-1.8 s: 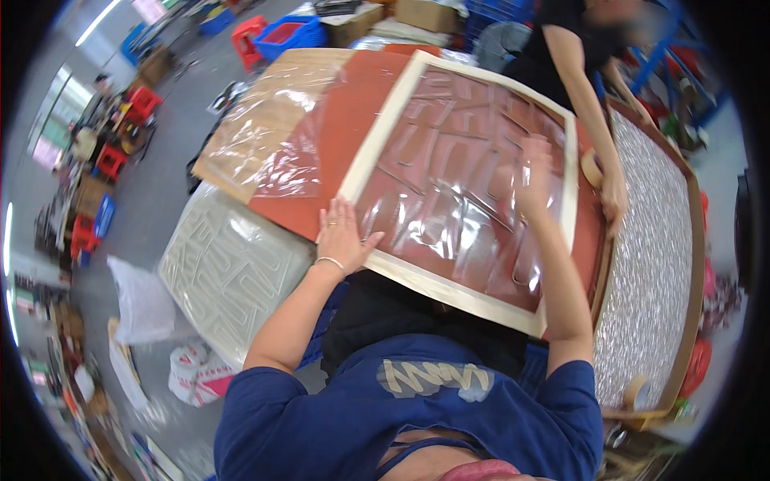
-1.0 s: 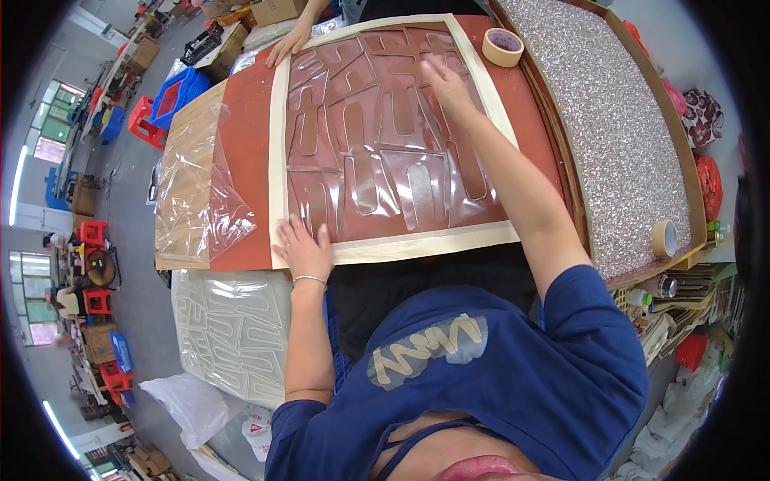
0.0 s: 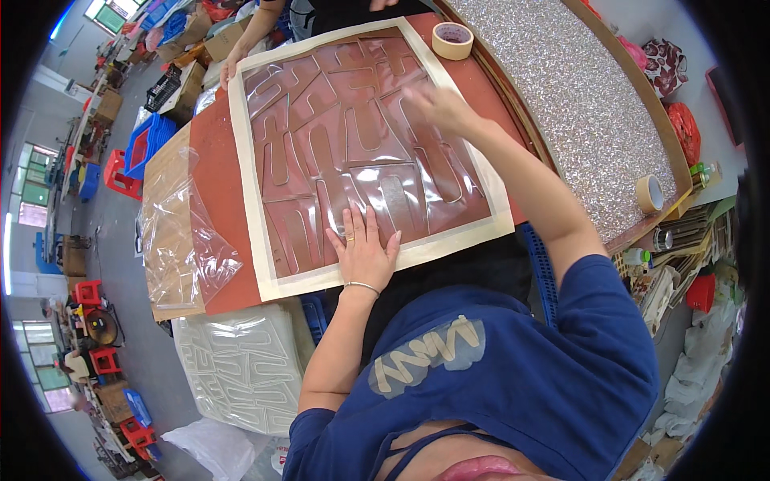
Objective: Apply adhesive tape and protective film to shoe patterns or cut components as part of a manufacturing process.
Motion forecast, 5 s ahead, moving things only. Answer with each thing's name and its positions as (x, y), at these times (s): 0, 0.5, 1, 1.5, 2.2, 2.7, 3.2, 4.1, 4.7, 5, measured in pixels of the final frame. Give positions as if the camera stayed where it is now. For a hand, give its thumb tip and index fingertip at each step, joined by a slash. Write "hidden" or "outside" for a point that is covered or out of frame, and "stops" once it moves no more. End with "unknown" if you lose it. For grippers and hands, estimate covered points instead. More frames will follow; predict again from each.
clear film sheet with masking-tape border and shoe patterns: (356, 144) (356, 144) (333, 129) (350, 139) (351, 146) (349, 143) (349, 143) (337, 130) (574, 46) (569, 64)
right hand: (406, 139)/(415, 127) (419, 102)/(421, 95) (412, 100)/(421, 92) (415, 100)/(421, 90) (415, 100)/(414, 97) (422, 109)/(415, 101) (440, 104)/(433, 101) (336, 320)/(308, 268) (686, 129)/(674, 124) (651, 128)/(646, 133)

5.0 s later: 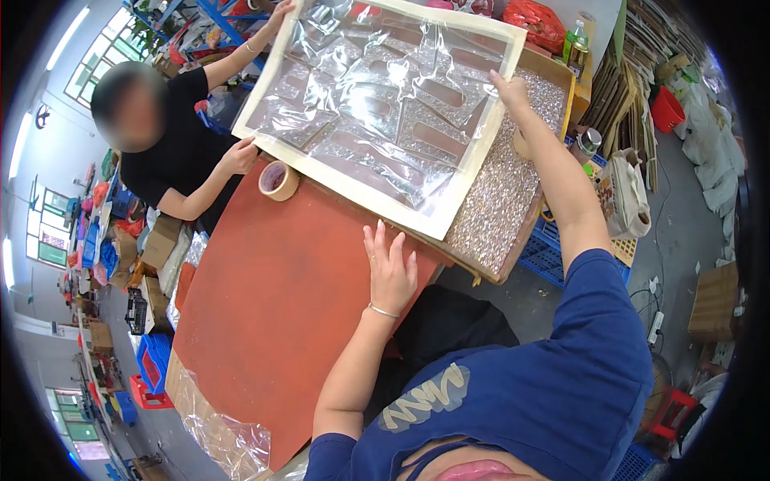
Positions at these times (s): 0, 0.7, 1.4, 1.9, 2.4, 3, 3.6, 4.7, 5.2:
clear film sheet with masking-tape border and shoe patterns: (379, 99) (396, 127) stops
roll of beige masking tape: (522, 144) (523, 128) (464, 86) (461, 76) (397, 104) (417, 48) (363, 91) (335, 133) (350, 142)
left hand: (412, 257)/(402, 236) (436, 188)/(402, 159) (442, 192)/(404, 164) (445, 193)/(408, 165) (444, 195)/(406, 165) (455, 191)/(418, 159) (449, 189)/(413, 161) (448, 188)/(419, 161) (434, 192)/(415, 168)
right hand: (489, 74)/(491, 80) (523, 145)/(522, 112) (465, 109)/(459, 88) (468, 97)/(460, 86) (410, 106)/(398, 92) (413, 67)/(407, 56) (365, 103)/(357, 90) (347, 145)/(323, 128) (362, 157)/(342, 134)

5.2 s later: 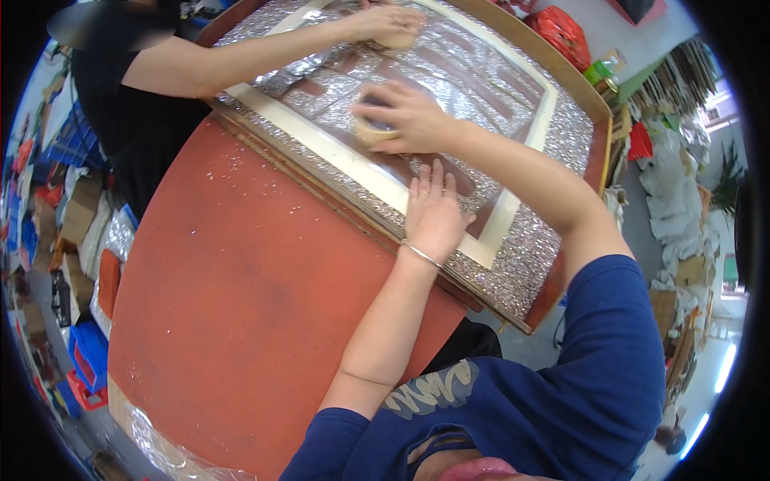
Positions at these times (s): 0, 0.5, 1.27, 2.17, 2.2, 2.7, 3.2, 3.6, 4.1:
roll of beige masking tape: (378, 120) (540, 116) (509, 59) (467, 184) (480, 193) (437, 131) (513, 129) (468, 49) (483, 40)
left hand: (468, 211)/(447, 172) (464, 210)/(455, 172) (461, 213)/(452, 176) (413, 185)/(401, 161) (414, 185)/(401, 160) (439, 195)/(400, 162) (449, 203)/(403, 159) (456, 206)/(415, 160) (460, 203)/(417, 157)
right hand: (376, 139)/(355, 100) (532, 131)/(532, 105) (494, 66)/(502, 44) (462, 204)/(447, 164) (478, 224)/(463, 182) (430, 158)/(424, 114) (508, 141)/(503, 125) (455, 56)/(457, 34) (472, 43)/(475, 28)

